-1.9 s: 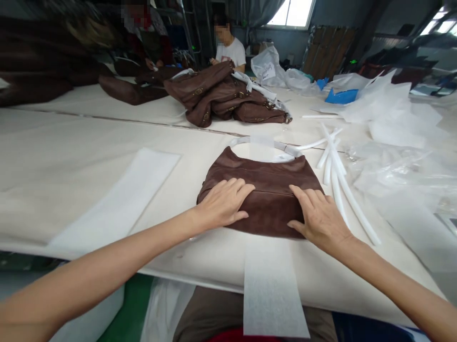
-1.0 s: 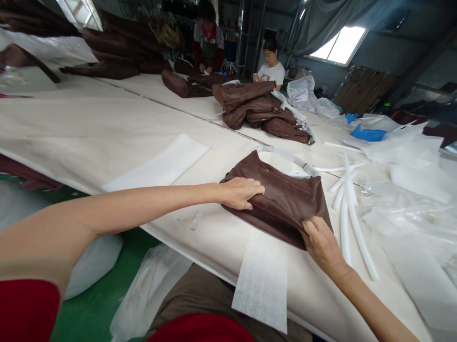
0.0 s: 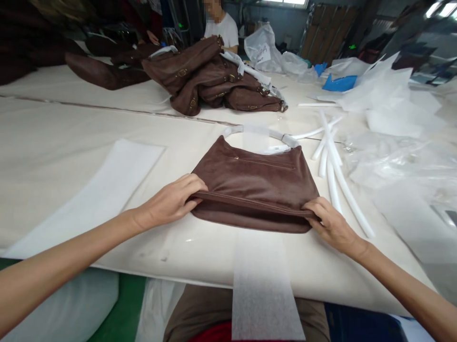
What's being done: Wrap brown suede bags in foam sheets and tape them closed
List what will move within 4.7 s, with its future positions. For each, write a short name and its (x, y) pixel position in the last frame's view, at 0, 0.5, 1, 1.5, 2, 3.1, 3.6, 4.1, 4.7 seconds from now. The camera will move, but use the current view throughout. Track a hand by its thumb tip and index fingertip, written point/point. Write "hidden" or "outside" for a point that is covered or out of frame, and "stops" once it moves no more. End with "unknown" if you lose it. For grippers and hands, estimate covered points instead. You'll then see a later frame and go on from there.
brown suede bag: (256, 188) (256, 188) (249, 189) (243, 179) (250, 186) (202, 186) (202, 186) (202, 186) (249, 186)
white foam sheet: (100, 198) (100, 198) (100, 198) (100, 198) (100, 198) (69, 214) (71, 211) (124, 119) (386, 341)
left hand: (200, 196)/(207, 196) (194, 207)/(215, 203) (240, 227)/(256, 206) (227, 203)/(236, 184) (218, 200)/(222, 177) (243, 215)/(257, 197) unknown
right hand: (311, 214)/(300, 210) (309, 219)/(287, 216) (311, 226)/(287, 218) (254, 210)/(254, 182) (270, 210)/(274, 183) (121, 200)/(113, 199) (114, 194)/(117, 201) (156, 133)/(171, 140) (455, 297)/(448, 300)

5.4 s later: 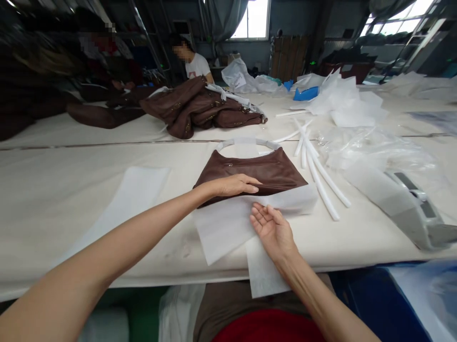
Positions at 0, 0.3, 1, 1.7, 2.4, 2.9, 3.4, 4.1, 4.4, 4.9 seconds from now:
brown suede bag: (251, 175) (256, 176) (246, 175) (249, 173) (249, 174) (248, 181) stops
long white foam strip: (266, 274) (266, 274) (266, 274) (266, 274) (266, 274) (266, 274) (266, 274) (234, 140) (234, 131) (246, 169)
white foam sheet: (246, 217) (250, 203) (271, 200) (269, 203) stops
white foam tube: (319, 185) (319, 185) (319, 185) (322, 173) (277, 198) hidden hidden hidden hidden hidden
left hand: (257, 190)/(262, 186) (256, 189)/(261, 188) (243, 193)/(258, 189) (246, 192)/(259, 187) (244, 193)/(259, 189) (249, 207)/(259, 198) (254, 207)/(261, 196) (253, 215)/(260, 196) (253, 214)/(259, 196) (253, 209)/(250, 190)
right hand: (268, 206)/(268, 212) (257, 197)/(254, 201) (283, 198)/(282, 199) (325, 185)/(330, 188) (234, 199)/(236, 203) (245, 213)/(251, 227) (272, 225)/(257, 207) (245, 131)/(246, 131) (242, 129)/(243, 133) (261, 183)/(248, 182)

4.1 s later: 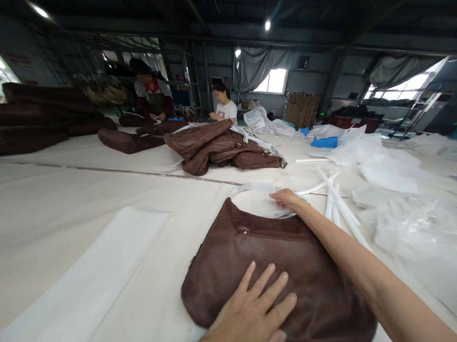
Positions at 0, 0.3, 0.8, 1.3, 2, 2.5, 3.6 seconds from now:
long white foam strip: (263, 199) (265, 190) (281, 257) (285, 276) outside (288, 300) (284, 278)
left hand: (282, 337)/(295, 300) (283, 338)/(295, 300) (286, 333)/(283, 294) (290, 330)/(289, 294) (288, 323)/(289, 292) (279, 321)/(289, 301) (256, 268)/(254, 281)
right hand: (272, 184)/(273, 182) (270, 182)/(270, 185) (298, 275)/(277, 267) outside outside (295, 303)/(293, 312) (291, 261)/(302, 257)

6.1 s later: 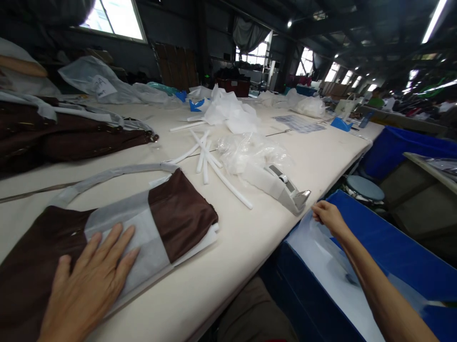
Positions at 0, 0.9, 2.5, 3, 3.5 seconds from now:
piece of clear tape: (311, 213) (118, 228) hidden hidden hidden
piece of clear tape: hidden hidden (304, 193) (312, 212) (196, 228)
left hand: (124, 259)/(132, 232) (132, 264)/(132, 238) unknown
right hand: (314, 211)/(320, 219) (138, 223)/(140, 225) (299, 187)/(302, 191) (314, 204)/(316, 214) (197, 230)/(209, 232)

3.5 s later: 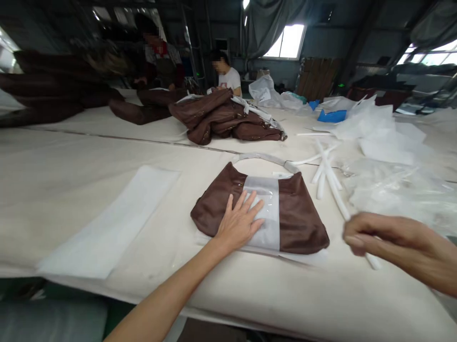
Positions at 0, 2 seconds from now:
white foam sheet: (275, 256) (258, 249)
left hand: (261, 220)/(264, 203) (223, 194)/(222, 186)
right hand: (353, 246)/(357, 255) (305, 195)/(307, 190)

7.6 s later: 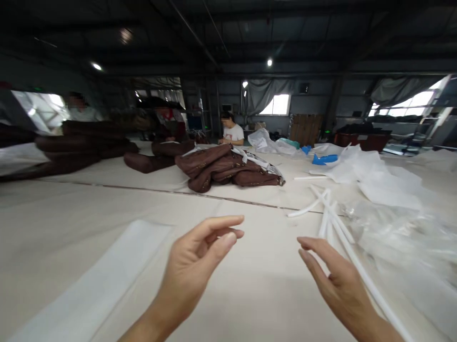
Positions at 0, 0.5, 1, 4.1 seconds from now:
brown suede bag: (204, 159) (205, 160) (206, 159) (227, 328)
left hand: (224, 239)/(229, 224) (202, 175)/(200, 165) (197, 161)/(194, 161) unknown
right hand: (308, 261)/(302, 248) (272, 268)/(271, 252) unknown

